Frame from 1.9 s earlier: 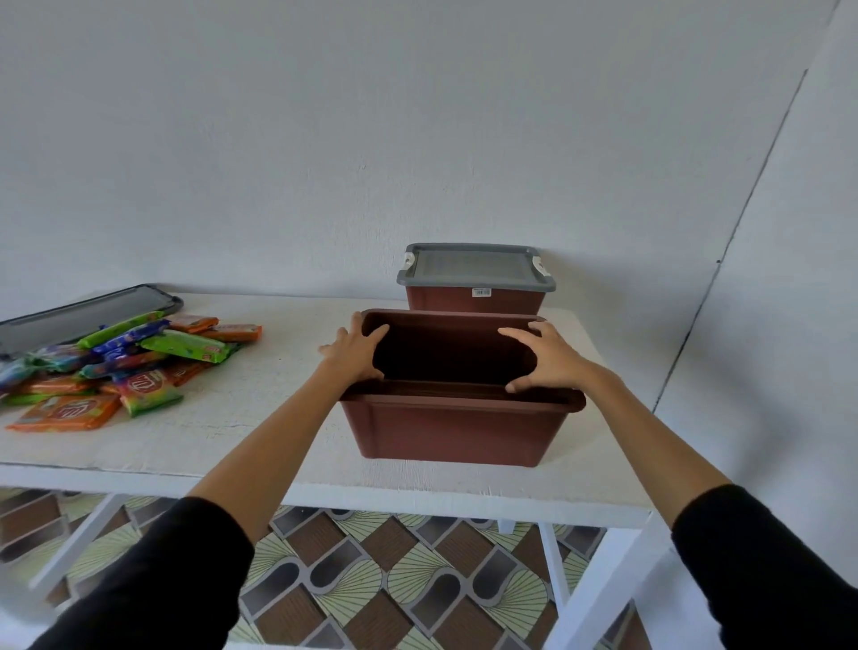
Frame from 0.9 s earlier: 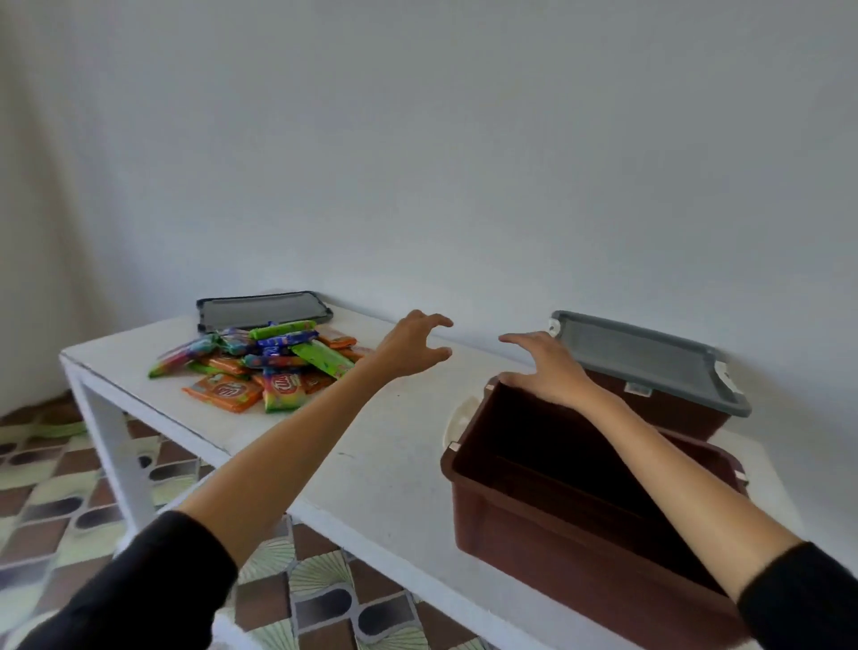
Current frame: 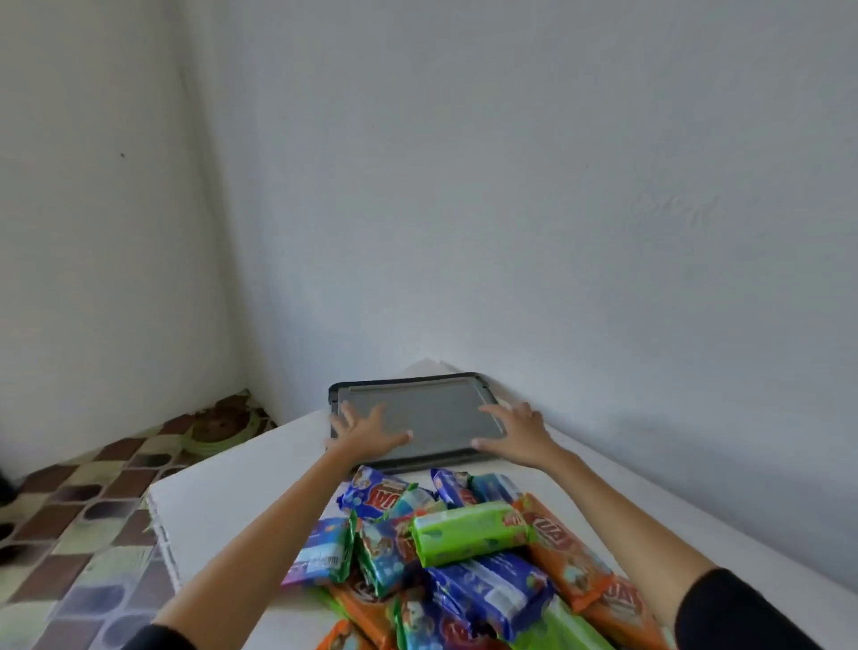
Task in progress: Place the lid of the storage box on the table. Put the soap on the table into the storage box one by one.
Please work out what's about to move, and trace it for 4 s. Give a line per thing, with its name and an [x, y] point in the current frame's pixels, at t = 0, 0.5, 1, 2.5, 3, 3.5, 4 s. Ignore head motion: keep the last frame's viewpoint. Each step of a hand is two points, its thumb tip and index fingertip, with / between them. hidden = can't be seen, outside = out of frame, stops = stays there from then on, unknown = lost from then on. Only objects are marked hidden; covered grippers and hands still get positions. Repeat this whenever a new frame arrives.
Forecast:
gray plastic lid: [413, 418] [420, 417] [629, 352] outside stops
rainbow soap packet: [315, 552] [315, 552] [315, 552] [315, 552] [307, 569] [291, 584] outside
blue soap packet: [491, 590] [491, 590] [491, 590] [491, 590] [478, 596] [523, 630] outside
left hand: [415, 435]/[385, 401] [402, 422]/[366, 390] [574, 389]/[553, 313] [536, 482]/[517, 425] [346, 578]/[329, 519] [313, 609]/[307, 536] outside/[392, 574]
right hand: [467, 442]/[479, 403] [462, 431]/[486, 400] [669, 411]/[755, 363] [647, 500]/[691, 449] [468, 621]/[473, 558] outside/[537, 634] outside/[576, 596]

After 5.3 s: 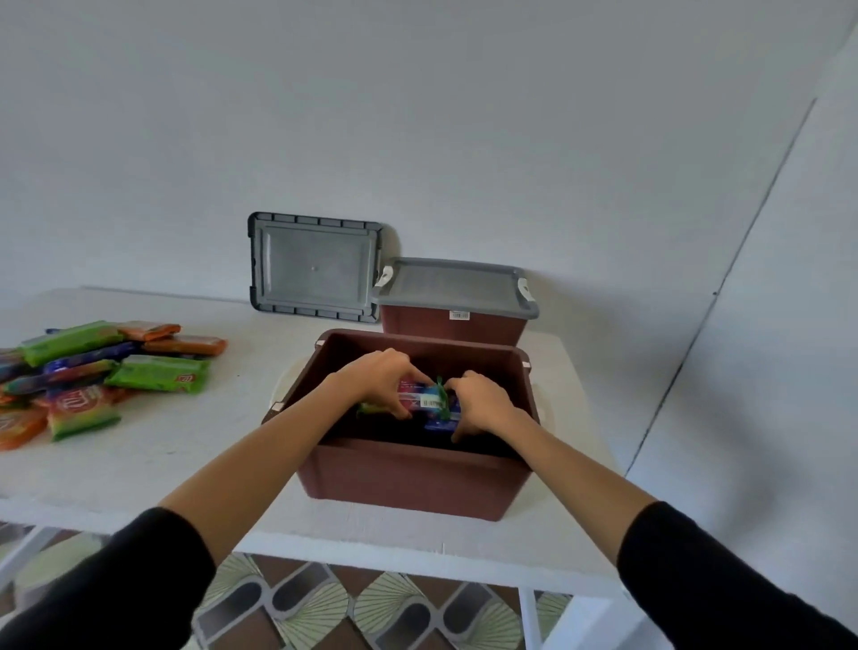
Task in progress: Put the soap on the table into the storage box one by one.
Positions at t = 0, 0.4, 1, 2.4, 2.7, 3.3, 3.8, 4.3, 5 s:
rainbow soap packet: [409, 398] [391, 412] [394, 420] hidden hidden hidden [384, 416] [384, 416] hidden
orange soap packet: [16, 428] [16, 428] [16, 428] outside [11, 432] outside [118, 326] [361, 349] [387, 410]
green soap packet: [158, 374] [158, 374] [158, 374] [137, 373] [159, 380] [170, 404] [255, 315] [454, 364] [447, 413]
left hand: [413, 413]/[436, 376] [388, 422]/[411, 388] [389, 431]/[410, 402] outside/[16, 408] [15, 447]/[39, 396] [18, 439]/[3, 406] [146, 328]/[142, 292] [387, 367]/[408, 324] [377, 429]/[416, 387]
right hand: [448, 442]/[447, 389] [445, 443]/[443, 395] [451, 427]/[431, 400] [124, 391]/[114, 346] [153, 394]/[140, 355] [144, 417]/[139, 378] [218, 321]/[229, 282] [422, 373]/[416, 325] [449, 441]/[443, 391]

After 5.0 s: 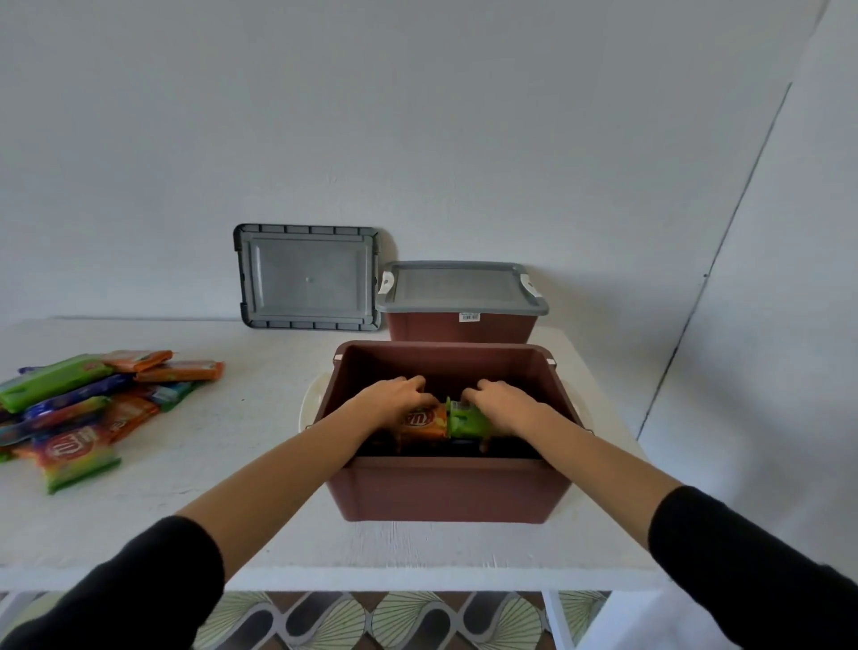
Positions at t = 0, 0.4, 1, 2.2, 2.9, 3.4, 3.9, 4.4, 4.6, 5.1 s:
rainbow soap packet: [54, 420] [54, 420] [54, 420] [64, 417] [53, 432] [102, 380] [319, 336] [419, 407] [415, 411] [422, 412]
orange soap packet: [180, 371] [180, 371] [180, 371] [170, 372] [182, 387] [216, 344] [405, 325] [486, 404] [479, 405] [470, 405]
left hand: [403, 444]/[437, 396] [412, 436]/[434, 391] [359, 333]/[363, 328] [66, 408]/[24, 411] [76, 435]/[62, 396] [124, 393]/[129, 343] [325, 354]/[347, 303] [422, 427]/[451, 386] [428, 426]/[443, 387] [429, 424]/[443, 380]
right hand: [480, 448]/[465, 397] [476, 428]/[460, 395] [381, 340]/[386, 343] [168, 375]/[175, 344] [169, 404]/[140, 373] [192, 362]/[183, 319] [380, 342]/[365, 296] [484, 431]/[453, 383] [474, 419]/[449, 372] [465, 424]/[454, 383]

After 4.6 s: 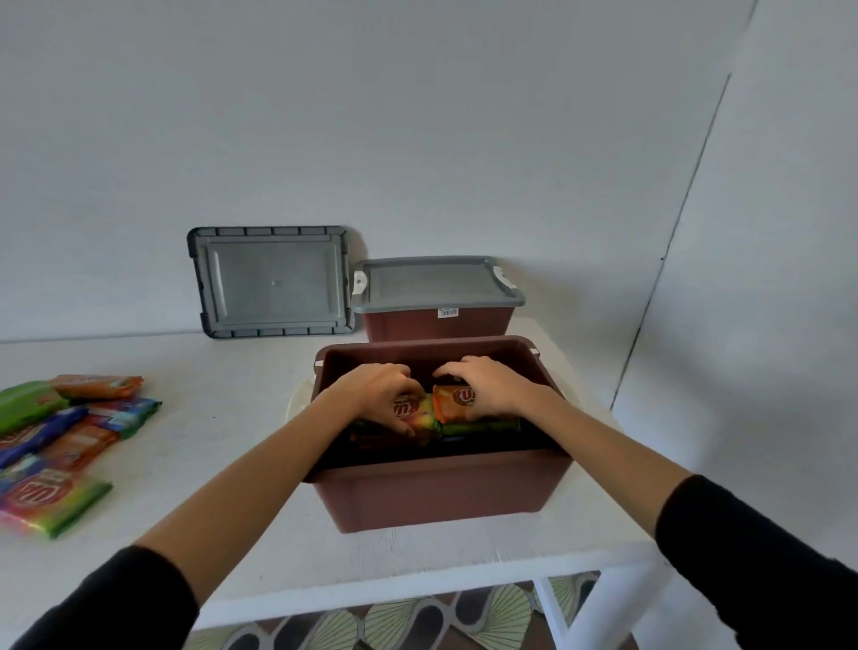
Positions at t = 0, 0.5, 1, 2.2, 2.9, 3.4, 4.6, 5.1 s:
rainbow soap packet: [402, 413] [409, 412] [397, 413] hidden hidden hidden [400, 431] [400, 431]
rainbow soap packet: hidden hidden hidden outside outside outside [407, 395] [407, 395]
rainbow soap packet: [47, 496] [47, 496] [47, 496] [33, 496] [49, 446] [126, 361] [457, 382] [463, 381]
left hand: [417, 427]/[429, 386] [418, 424]/[427, 379] [411, 407]/[411, 384] outside outside [8, 405]/outside [420, 421]/[429, 372] [416, 413]/[429, 368]
right hand: [463, 415]/[434, 370] [454, 421]/[439, 380] [440, 409]/[437, 382] outside [35, 466]/[14, 420] [106, 384]/[87, 337] [449, 406]/[416, 361] [459, 400]/[426, 371]

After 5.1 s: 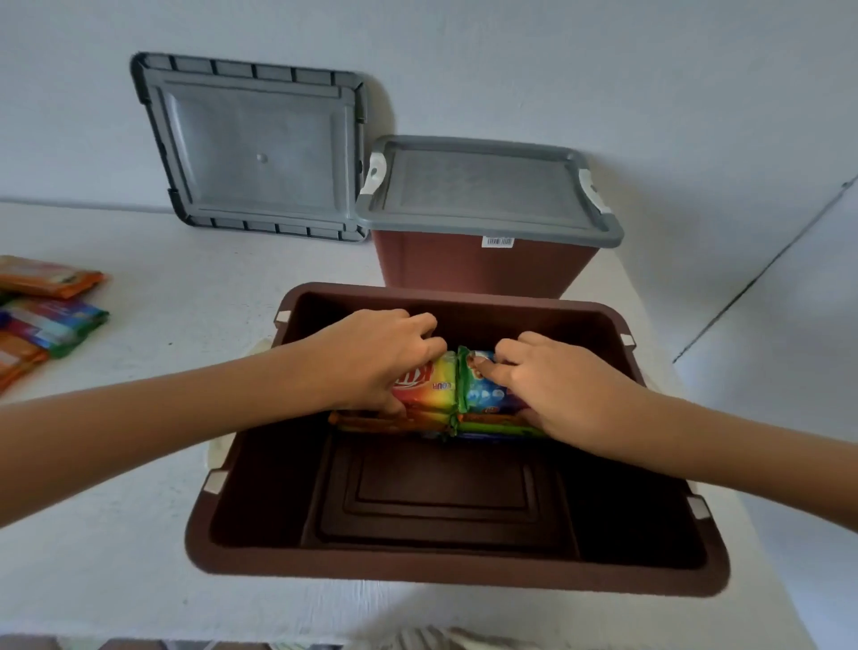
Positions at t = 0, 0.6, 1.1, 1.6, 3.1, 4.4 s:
rainbow soap packet: [413, 383] [380, 394] [380, 394] [380, 394] [380, 394] hidden
green soap packet: outside outside outside outside [392, 370] [395, 364]
orange soap packet: hidden hidden outside [101, 295] [524, 367] hidden
left hand: [425, 403]/[456, 335] [210, 231]/[217, 205] outside outside [422, 401]/[474, 331] outside
right hand: [491, 397]/[449, 342] [257, 277]/[243, 244] outside [77, 313]/[56, 266] [502, 401]/[441, 324] outside

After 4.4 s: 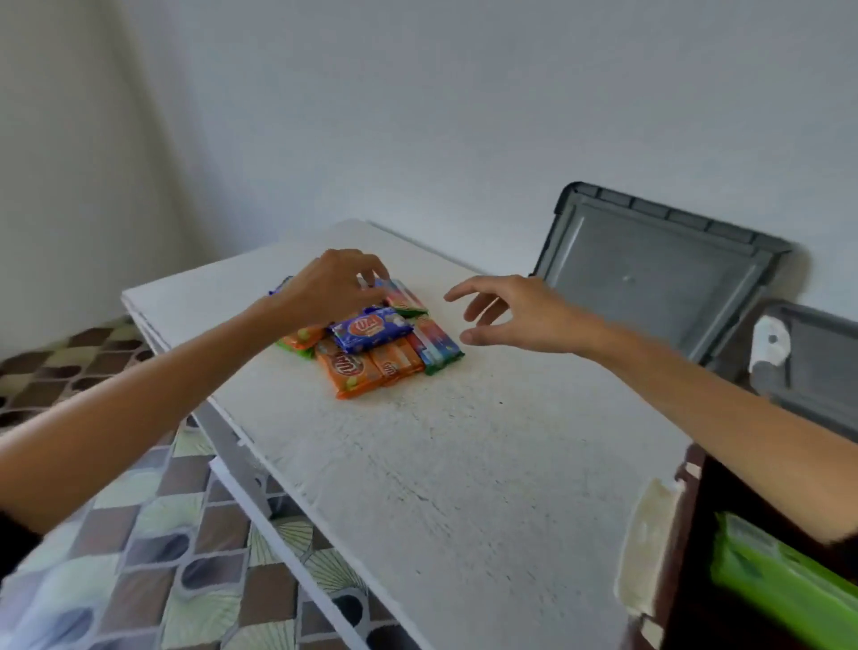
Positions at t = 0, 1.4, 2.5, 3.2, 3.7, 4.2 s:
orange soap packet: [303, 336] [281, 351] outside outside outside outside
blue soap packet: [370, 327] [396, 360] outside outside outside outside
left hand: [389, 287]/[388, 276] [307, 354]/[304, 311] outside outside outside [573, 413]/[586, 393]
right hand: [453, 337]/[439, 297] [369, 378]/[367, 326] outside outside outside [593, 431]/[576, 377]

